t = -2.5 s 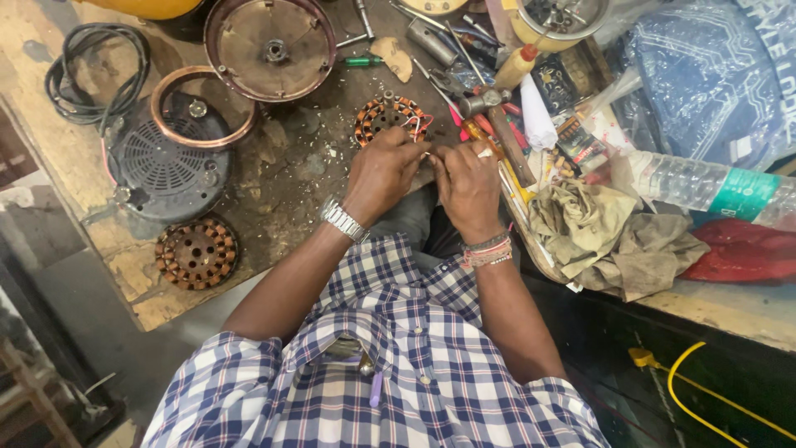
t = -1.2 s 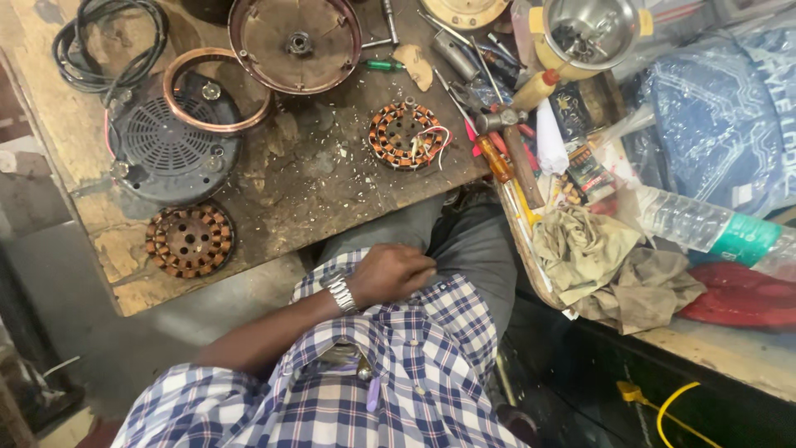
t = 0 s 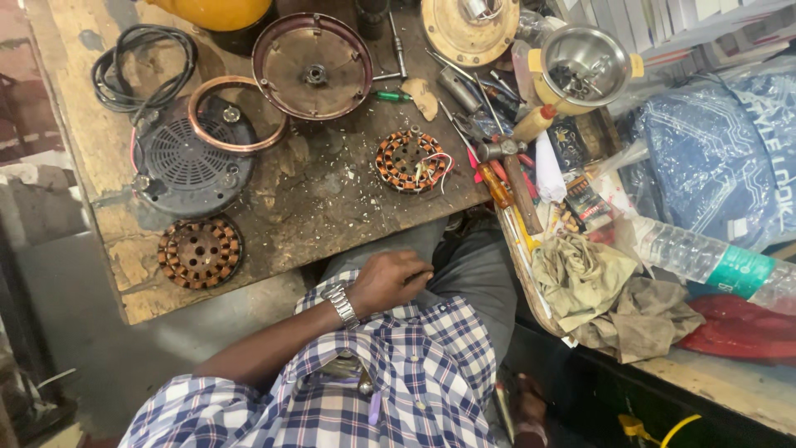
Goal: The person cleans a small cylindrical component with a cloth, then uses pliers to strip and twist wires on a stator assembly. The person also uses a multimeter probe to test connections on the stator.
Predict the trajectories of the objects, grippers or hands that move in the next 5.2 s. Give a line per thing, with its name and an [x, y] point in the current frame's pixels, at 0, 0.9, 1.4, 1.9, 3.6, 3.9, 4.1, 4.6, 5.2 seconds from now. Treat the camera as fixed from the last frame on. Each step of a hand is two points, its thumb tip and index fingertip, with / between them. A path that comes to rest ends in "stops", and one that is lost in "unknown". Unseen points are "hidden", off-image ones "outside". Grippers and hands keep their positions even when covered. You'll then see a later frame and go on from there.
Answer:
black test probe with tan tip: hidden [459, 215] [481, 185] [428, 173] hidden hidden hidden [445, 204] [429, 219]
black test probe with tan tip: hidden hidden [481, 209] [414, 179] [403, 135] [407, 135] [420, 154] [455, 204] [501, 232]
left hand: [426, 278]/[428, 271] [488, 219]/[509, 232] [488, 255]/[505, 249] [430, 187]/[454, 186] [390, 143]/[415, 150] [394, 140]/[421, 148] [414, 178]/[427, 171] [442, 235]/[456, 231] [411, 234]/[420, 240]
right hand: [517, 378]/[512, 381] [508, 437]/[493, 411] [505, 346]/[506, 329] [450, 338]/[459, 345] outside outside outside [442, 246]/[445, 230] [519, 267]/[530, 254]

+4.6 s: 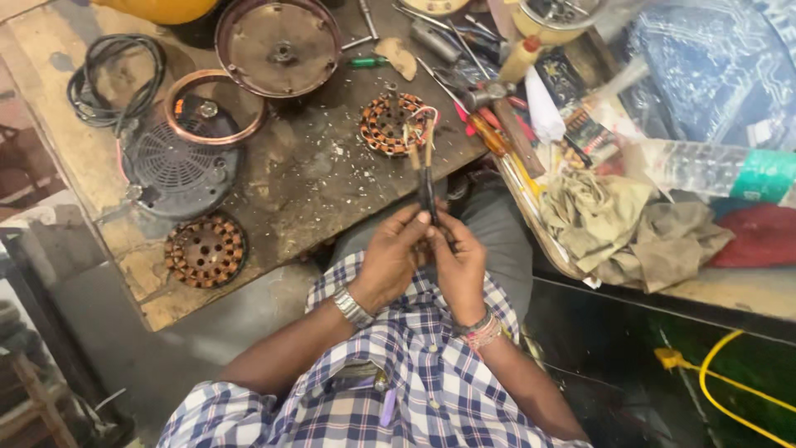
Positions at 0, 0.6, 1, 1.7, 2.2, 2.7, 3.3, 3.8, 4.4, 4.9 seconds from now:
black test probe with tan tip: [420, 184] [411, 202] [413, 204] [404, 192] stops
black test probe with tan tip: [430, 182] [484, 199] [470, 205] [480, 203] [473, 208] [471, 210] [471, 210] [471, 210] [481, 202] [460, 201]
left hand: [423, 217]/[438, 209] [396, 222]/[408, 225] [399, 224]/[412, 228] [393, 213]/[404, 215] stops
right hand: [427, 228]/[428, 210] [510, 231]/[518, 216] [499, 233]/[505, 219] [500, 229]/[507, 217] [493, 237]/[500, 223] [492, 238]/[498, 225] [490, 239]/[497, 226] [490, 238]/[498, 225] [493, 227]/[501, 217] [477, 225]/[484, 212]

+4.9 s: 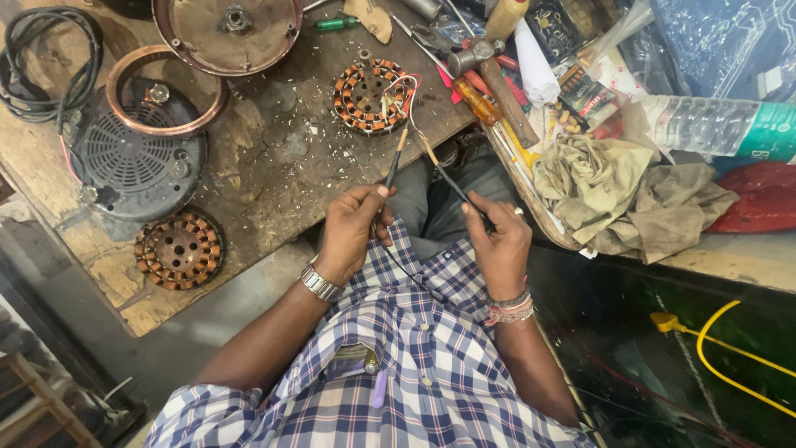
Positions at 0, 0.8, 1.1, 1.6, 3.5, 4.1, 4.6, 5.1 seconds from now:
black test probe with tan tip: [393, 167] [385, 168] [396, 171] [396, 171] [513, 199] hidden hidden hidden
black test probe with tan tip: [449, 180] [464, 176] [449, 182] [453, 182] [528, 210] hidden hidden hidden
left hand: [381, 191]/[393, 193] [376, 194]/[387, 193] [384, 196]/[395, 196] [384, 197]/[395, 195] [519, 239]/[517, 236] [524, 299]/[534, 290] [375, 150]/[375, 142] [359, 116]/[370, 81]
right hand: [466, 206]/[474, 193] [479, 206]/[489, 194] [470, 212]/[478, 198] [473, 213]/[481, 200] [760, 446]/outside [523, 350]/[524, 353] [525, 323]/[535, 329] [381, 132]/[421, 96]

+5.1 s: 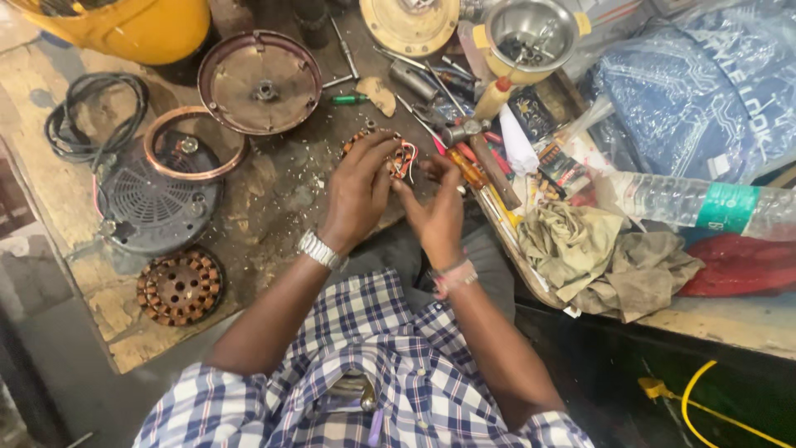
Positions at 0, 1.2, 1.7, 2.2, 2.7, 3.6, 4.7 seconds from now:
left hand: [384, 168]/[396, 141] [417, 181]/[420, 172] [411, 162]/[409, 161] [418, 167]/[419, 168] stops
right hand: [398, 183]/[435, 157] [434, 179]/[434, 168] [435, 175]/[435, 162] [435, 170]/[432, 162] stops

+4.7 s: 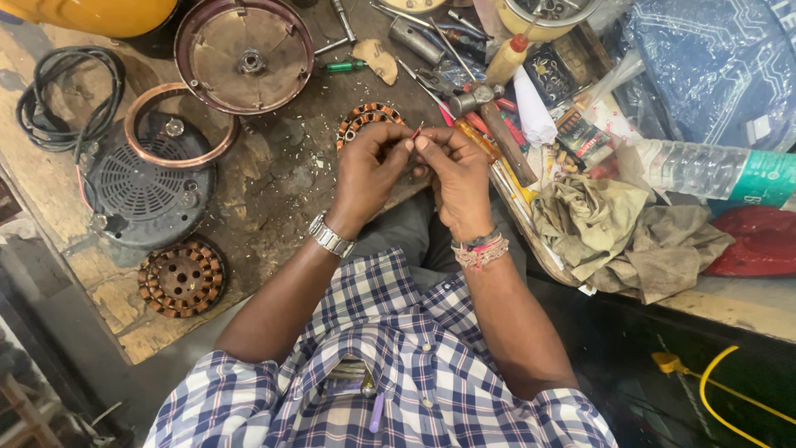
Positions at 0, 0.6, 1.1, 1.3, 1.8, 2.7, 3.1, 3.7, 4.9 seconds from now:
left hand: [409, 144]/[409, 139] [404, 150]/[402, 140] [403, 149]/[405, 142] [400, 148]/[400, 142] [401, 156]/[401, 152] [397, 169]/[401, 157] [400, 184]/[401, 171] [401, 187]/[402, 172] [396, 179]/[401, 162]
right hand: [426, 141]/[423, 136] [423, 144]/[419, 137] [427, 146]/[424, 131] [429, 148]/[428, 121] [422, 153]/[415, 138] [424, 172]/[417, 157] [414, 190]/[413, 175] [413, 176]/[412, 180] [409, 177]/[414, 165]

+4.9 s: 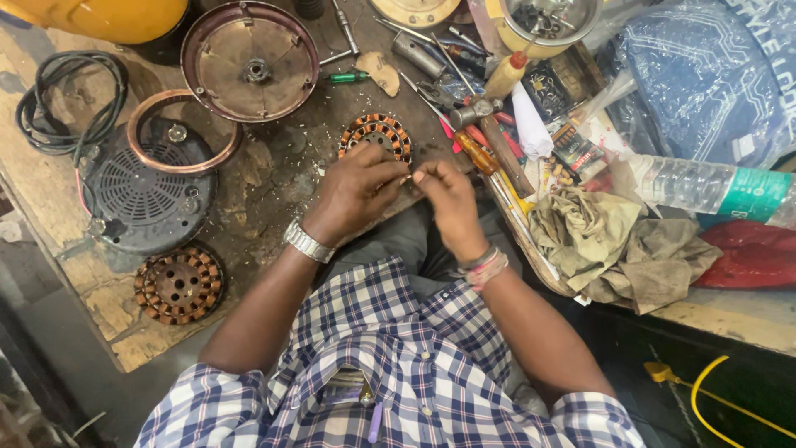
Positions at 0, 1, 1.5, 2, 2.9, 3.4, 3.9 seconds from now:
left hand: [398, 185]/[403, 169] [398, 163]/[401, 149] [396, 158]/[398, 142] [385, 148]/[383, 138] [366, 186]/[362, 173] [370, 200]/[327, 163] [378, 208]/[338, 165]
right hand: [410, 184]/[416, 172] [420, 166]/[420, 154] [415, 156]/[418, 141] [393, 172]/[392, 146] [384, 198]/[386, 185] [442, 188]/[450, 170] [432, 211]/[440, 196]

